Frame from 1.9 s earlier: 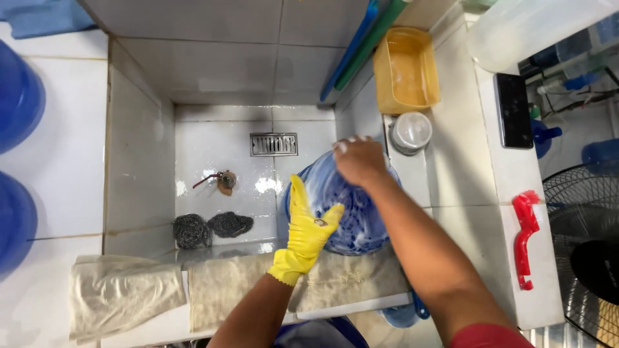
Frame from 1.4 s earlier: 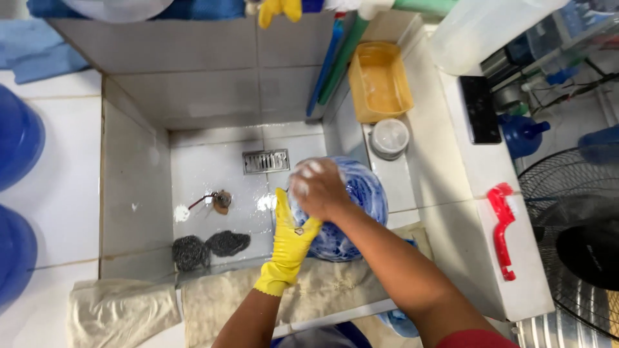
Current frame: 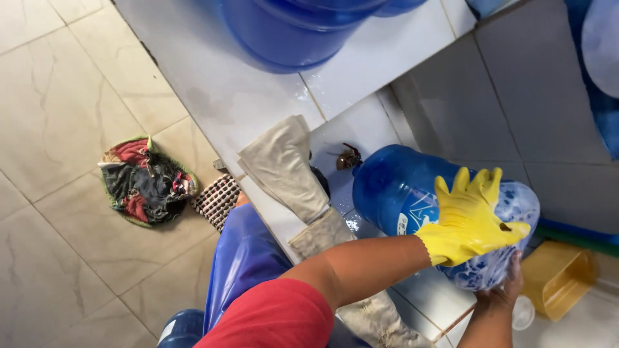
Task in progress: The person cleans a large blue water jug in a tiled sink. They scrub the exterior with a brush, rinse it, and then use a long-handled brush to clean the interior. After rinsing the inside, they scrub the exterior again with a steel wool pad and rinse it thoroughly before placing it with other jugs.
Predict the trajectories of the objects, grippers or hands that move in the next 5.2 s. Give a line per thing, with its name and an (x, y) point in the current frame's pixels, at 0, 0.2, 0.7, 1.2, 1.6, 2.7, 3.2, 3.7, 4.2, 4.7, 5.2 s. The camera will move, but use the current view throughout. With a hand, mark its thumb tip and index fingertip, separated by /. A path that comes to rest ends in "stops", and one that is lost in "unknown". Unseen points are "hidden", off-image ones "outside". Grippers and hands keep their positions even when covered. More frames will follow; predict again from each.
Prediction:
large blue water jug: (445, 217) (441, 207) (441, 192) (435, 166) (464, 160) (440, 162) (441, 159) (439, 168) (455, 172) (456, 177) (479, 197)
steel wool pad: hidden hidden hidden (538, 234) outside (561, 173) (530, 153) (542, 152) (552, 168) (441, 249) (484, 337)
left hand: (522, 225)/(496, 169) (516, 212)/(495, 156) (508, 190)/(491, 139) (484, 156)/(482, 110) (485, 132)/(485, 88) (469, 116)/(482, 100) (464, 114)/(480, 95) (471, 125)/(487, 110) (497, 136)/(519, 131) (478, 146)/(497, 155) (486, 158)/(511, 171)
right hand: (521, 250)/(500, 232) (520, 241)/(504, 227) (517, 227)/(501, 214) (517, 236)/(531, 224) outside (490, 156)/(505, 140) (518, 129)/(511, 137) (544, 144)/(526, 141) (530, 139)/(521, 144) (423, 241)/(427, 246) (471, 331)/(470, 332)

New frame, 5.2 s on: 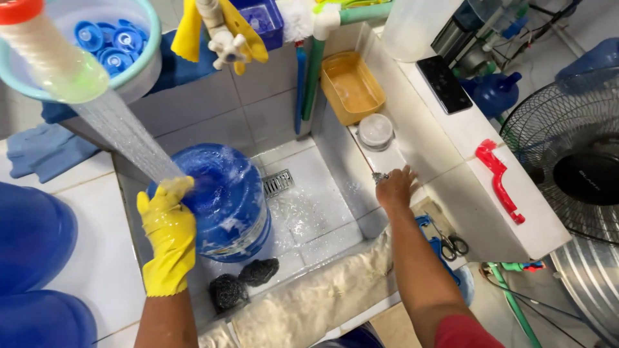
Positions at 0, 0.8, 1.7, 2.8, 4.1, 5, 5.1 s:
large blue water jug: (219, 203) (214, 211) (217, 190) (221, 221) (170, 205) (212, 195) (219, 192)
steel wool pad: (381, 179) (391, 162) (400, 175) stops
left hand: (177, 203)/(191, 182) (179, 220)/(198, 196) (191, 171)/(179, 157) (180, 232)/(174, 216) (152, 196)/(146, 190) (188, 177)/(194, 164) (192, 168)/(176, 160)
right hand: (384, 178)/(388, 175) (385, 177)/(397, 162) (231, 168)/(226, 157) (193, 183)/(195, 180) (216, 180)/(216, 169) (250, 164)/(253, 149) (255, 157)/(256, 145)

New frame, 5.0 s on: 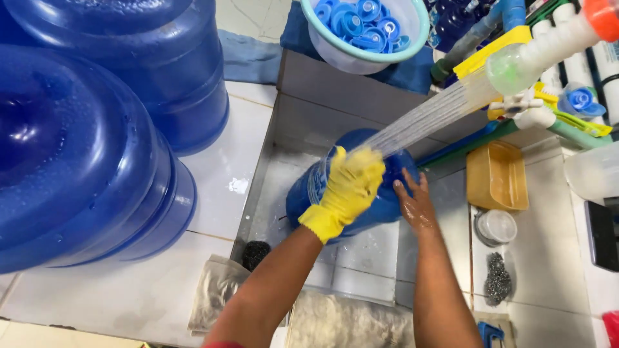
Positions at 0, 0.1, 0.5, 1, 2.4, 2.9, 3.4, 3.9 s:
large blue water jug: (350, 186) (352, 186) (345, 167) (338, 164) (336, 182) (324, 181) (351, 204) (368, 211)
left hand: (353, 161)/(369, 155) (360, 156)/(355, 142) (337, 161)/(307, 162) (330, 136)/(337, 124) (341, 155)/(341, 155) (335, 172)/(334, 168) (366, 180)/(363, 157) (367, 219)/(376, 202)
right hand: (396, 183)/(402, 173) (397, 179)/(400, 170) (376, 156)/(380, 158) (324, 173)/(342, 159) (386, 189)/(387, 188) (349, 168)/(357, 157) (474, 109)/(534, 102) (514, 104)/(509, 102)

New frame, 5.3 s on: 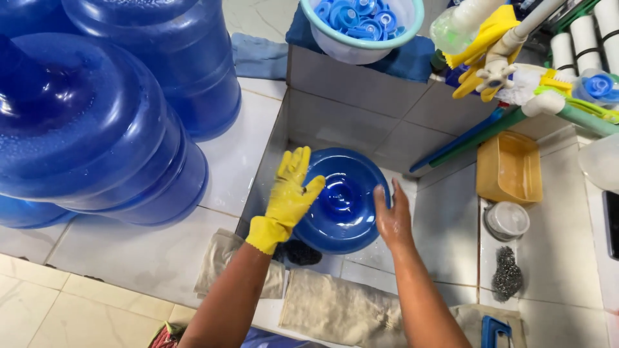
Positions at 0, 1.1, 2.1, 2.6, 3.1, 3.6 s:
large blue water jug: (337, 200) (335, 181) (329, 176) (333, 159) (340, 153) (344, 182)
white cross-shaped faucet handle: (495, 75) (495, 75) (504, 65) (502, 75) stops
left hand: (323, 183)/(306, 150) (323, 168)/(314, 138) (300, 162)/(295, 137) (330, 135)/(329, 116) (348, 133)/(353, 122) (342, 190)/(347, 181)
right hand: (380, 185)/(395, 178) (367, 173)/(390, 164) (501, 62)/(512, 49) (365, 147)/(366, 142) (371, 154)/(369, 142) (374, 138)/(375, 128)

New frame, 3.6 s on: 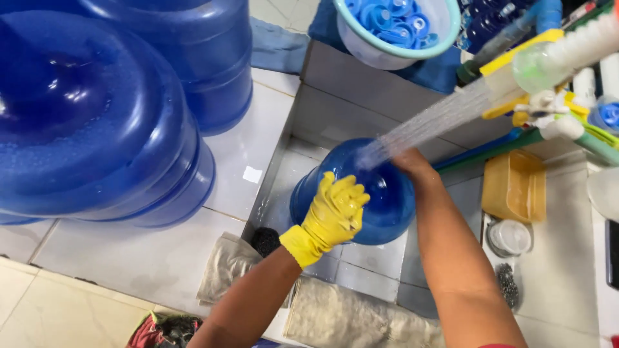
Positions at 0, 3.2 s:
large blue water jug: (356, 191) (349, 151)
left hand: (362, 206)/(368, 197) (334, 111)/(347, 104)
right hand: (386, 145)/(388, 135) (538, 114)/(548, 103)

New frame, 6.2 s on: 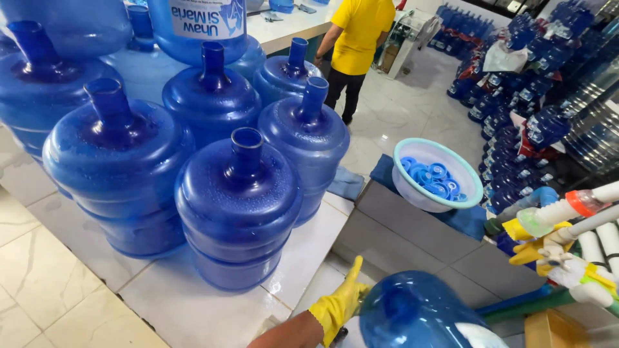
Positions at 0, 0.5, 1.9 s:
large blue water jug: (426, 317) (430, 308) (478, 330)
left hand: (356, 254)/(364, 293) (434, 264)/(418, 255) outside/(414, 335)

